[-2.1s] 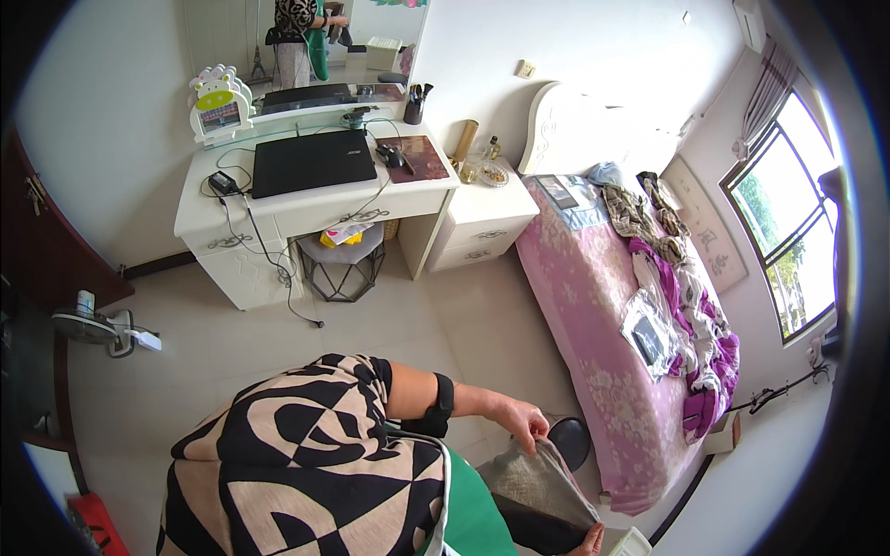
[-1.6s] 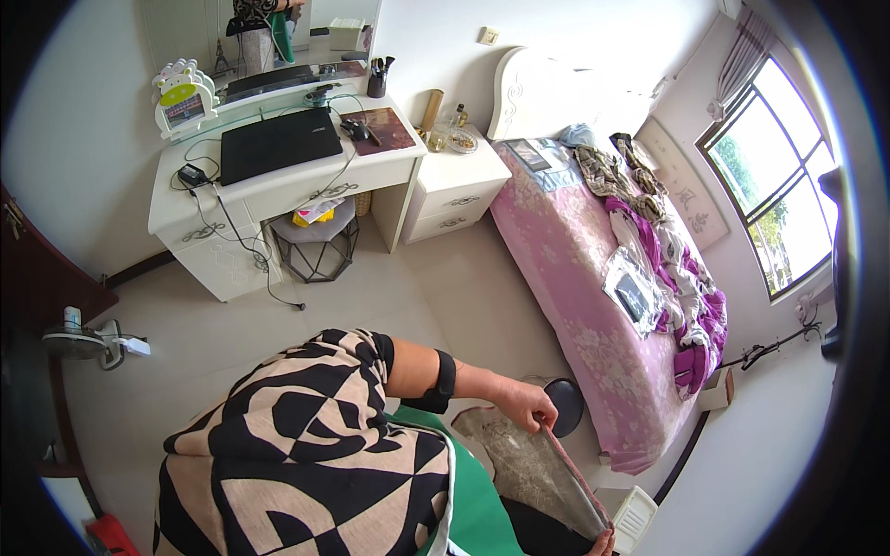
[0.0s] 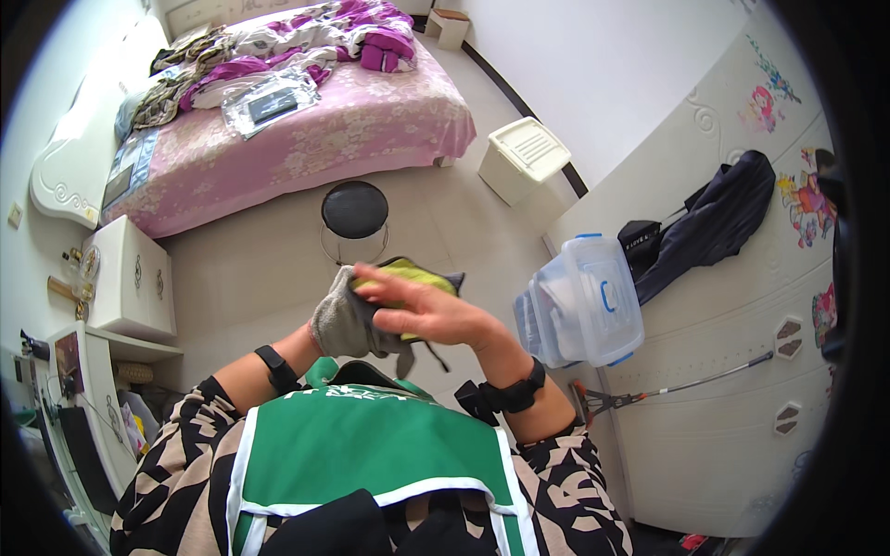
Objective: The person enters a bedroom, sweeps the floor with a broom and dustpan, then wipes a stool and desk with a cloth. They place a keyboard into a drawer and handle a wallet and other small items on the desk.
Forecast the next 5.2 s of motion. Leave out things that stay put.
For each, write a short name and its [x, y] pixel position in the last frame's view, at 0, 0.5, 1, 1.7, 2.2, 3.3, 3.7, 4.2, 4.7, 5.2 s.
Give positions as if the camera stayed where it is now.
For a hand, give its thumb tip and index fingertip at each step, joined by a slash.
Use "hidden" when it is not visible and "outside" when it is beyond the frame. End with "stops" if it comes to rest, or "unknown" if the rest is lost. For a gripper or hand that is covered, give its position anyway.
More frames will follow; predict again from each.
grey and green cleaning cloth: [378, 309] [394, 268] [383, 231] [337, 224] [340, 204] [342, 179] [344, 180] [347, 184] [348, 183] [361, 199]
left hand: [382, 325]/[392, 304] [425, 301]/[422, 278] [407, 224]/[395, 220] [335, 216]/[332, 211] [339, 176]/[322, 191] [338, 170]/[335, 161] [337, 170]/[336, 163] [344, 173]/[338, 164] [352, 172]/[341, 164] [343, 185]/[335, 178]
right hand: [381, 321]/[360, 274] [501, 339]/[491, 330] [515, 279]/[508, 277] [498, 295]/[493, 297] [482, 375]/[474, 378] [475, 370]/[465, 374] [471, 373]/[462, 376] [475, 370]/[468, 375] [482, 361]/[477, 364] [487, 334]/[482, 341]

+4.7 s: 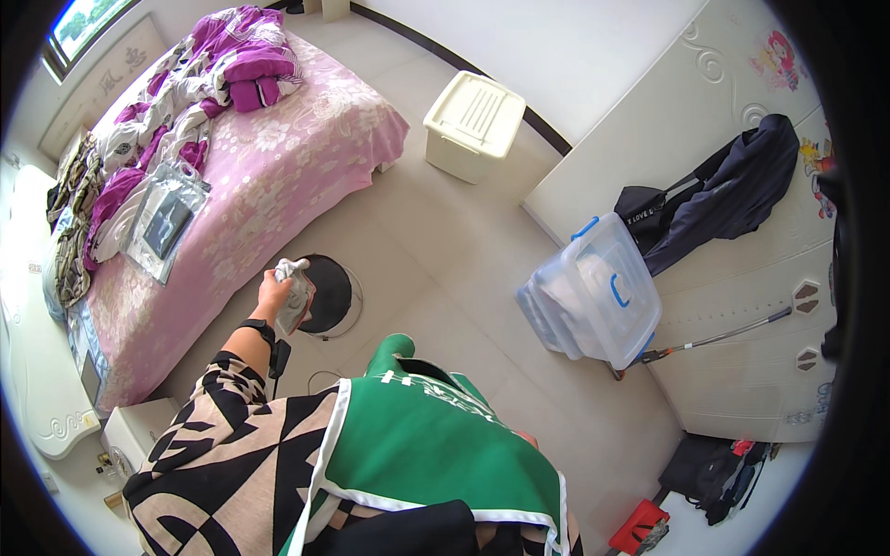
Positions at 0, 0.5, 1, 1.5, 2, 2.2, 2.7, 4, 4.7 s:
grey and green cleaning cloth: [292, 295] [314, 296] [314, 296] [314, 296] hidden hidden hidden hidden hidden
left hand: [289, 280]/[272, 270] [287, 292]/[275, 281] [355, 316]/[357, 308] [432, 393]/[434, 380] [437, 450]/[439, 434] [453, 487]/[457, 470] [500, 419]/[503, 415] [628, 483]/[623, 481] [671, 505]/[668, 503]
right hand: [511, 433]/[507, 431] [508, 409]/[505, 410] [492, 442]/[485, 445] [470, 460]/[464, 458] [432, 529]/[422, 529] [414, 544]/[405, 545] [419, 533]/[413, 530] outside outside

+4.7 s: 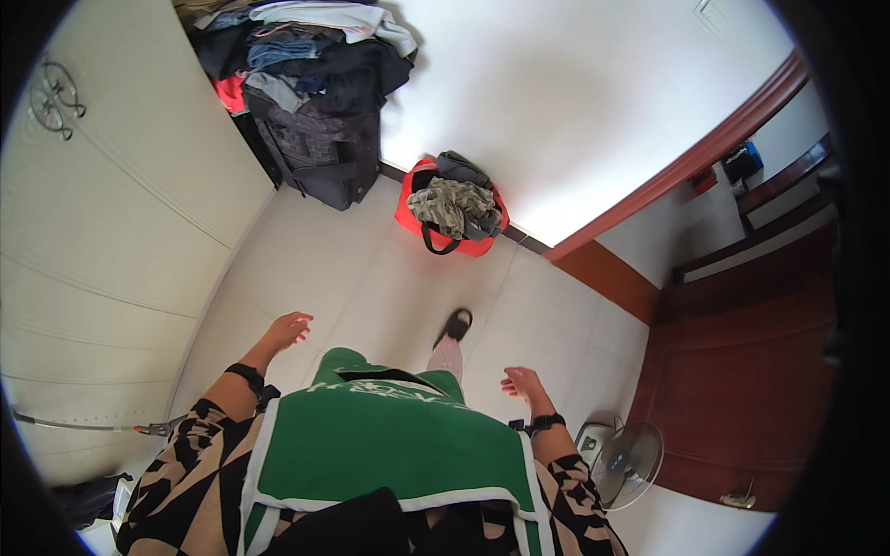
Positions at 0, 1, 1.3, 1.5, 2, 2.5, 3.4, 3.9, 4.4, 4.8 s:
red bag of clothes: [452, 206] [452, 206] [444, 215] [446, 215] [481, 247] [526, 288] [530, 248] stops
left hand: [305, 324]/[310, 321] [335, 328]/[336, 337] [324, 327]/[322, 340] [326, 309]/[323, 323] [298, 263]/[297, 274] [317, 248]/[314, 260] [333, 230]/[335, 232] [300, 163]/[293, 159] [239, 80]/[238, 83] [232, 73]/[236, 74]
right hand: [507, 370]/[503, 373] [500, 241]/[500, 249] [501, 239]/[502, 245] [508, 240]/[508, 246] [551, 267]/[552, 274] [580, 308]/[580, 313] [518, 223]/[516, 231] [450, 85]/[449, 91] outside outside/[340, 4]

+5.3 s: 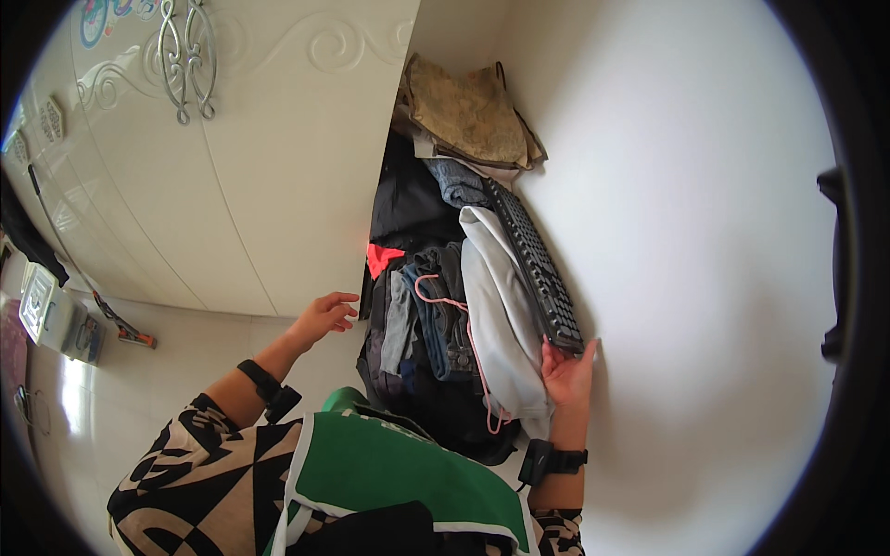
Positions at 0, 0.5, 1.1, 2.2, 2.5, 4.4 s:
black keyboard: [537, 264] [543, 253] [560, 289] outside hidden hidden
left hand: [347, 307]/[356, 300] [341, 312]/[351, 303] [384, 301]/[400, 292] outside unknown
right hand: [595, 338]/[558, 337] [590, 316]/[559, 297] [614, 403]/[588, 371] unknown

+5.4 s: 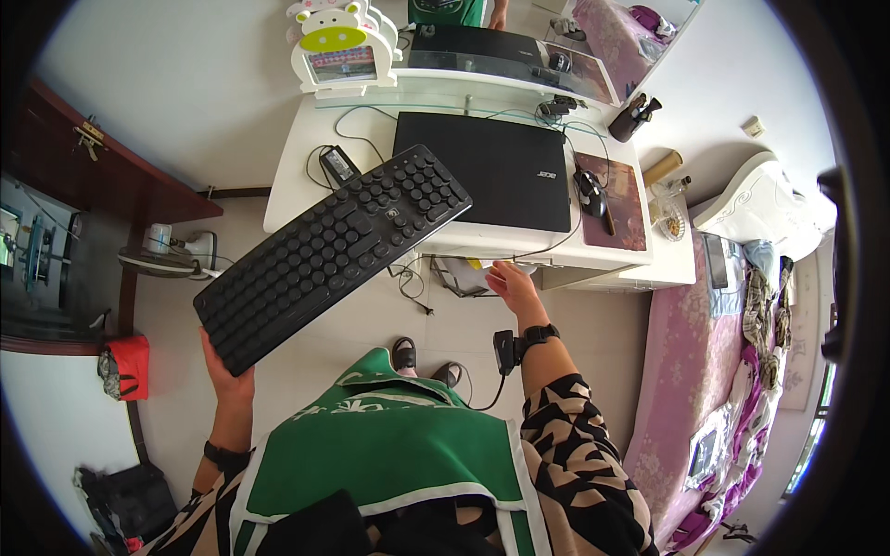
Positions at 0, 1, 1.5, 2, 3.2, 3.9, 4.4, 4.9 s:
black keyboard: [331, 253] [268, 255] [292, 265] hidden [324, 229] [435, 314] [382, 243] [349, 262]
white desk drawer: [515, 259] [515, 259] [515, 259] [515, 259] [516, 277] [544, 324] [525, 334] [525, 334]
thin black mouse cable: [549, 247] [416, 208] [435, 147] [456, 129] [587, 247] [587, 247] [587, 247] [511, 233]
left hand: [201, 330]/[219, 307] [174, 348]/[187, 324] [184, 340]/[202, 316] unknown
right hand: [500, 262]/[499, 259] [473, 176]/[460, 174] [478, 124]/[477, 119] [489, 114]/[502, 110] [509, 293]/[504, 298] [499, 340]/[493, 339] [517, 357]/[511, 352] [461, 264]/[457, 261]

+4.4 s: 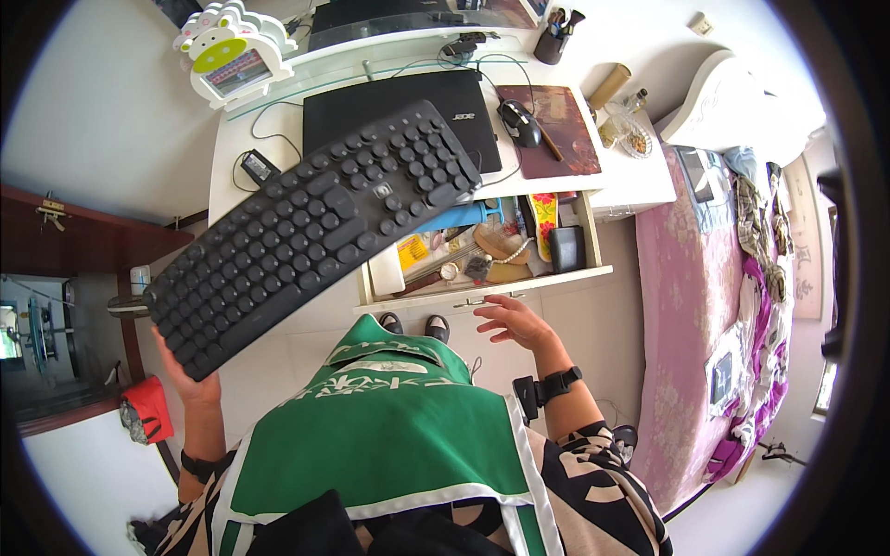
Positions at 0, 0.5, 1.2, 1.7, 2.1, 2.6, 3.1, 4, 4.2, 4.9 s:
black keyboard: [313, 229] [288, 255] [393, 300] [426, 253] [435, 253] [437, 256] [442, 255] [450, 256] [456, 258] [469, 258]
black wallet: [566, 249] [566, 249] [566, 249] [566, 249] [566, 249] [566, 249] [568, 248] [575, 251] [577, 242] [571, 221]
thin black mouse cable: [503, 178] [427, 188] [512, 91] [516, 105] [499, 146] [512, 170] [482, 189] stops
left hand: [157, 333]/[174, 302] [166, 375]/[175, 344] [264, 320]/[289, 306] [315, 262]/[340, 254] [326, 262]/[350, 255] [326, 257]/[352, 253] [332, 258]/[356, 254] [339, 253]/[364, 249] [349, 256]/[375, 256] [389, 261]/[380, 259]
right hand: [484, 311]/[481, 306] [390, 231]/[391, 228] [509, 93]/[509, 102] [517, 111]/[507, 111] [526, 171]/[512, 168] [538, 195]/[526, 197] [558, 231]/[562, 215] [581, 249]/[577, 234] [589, 233]/[587, 219] [584, 211]/[587, 198]

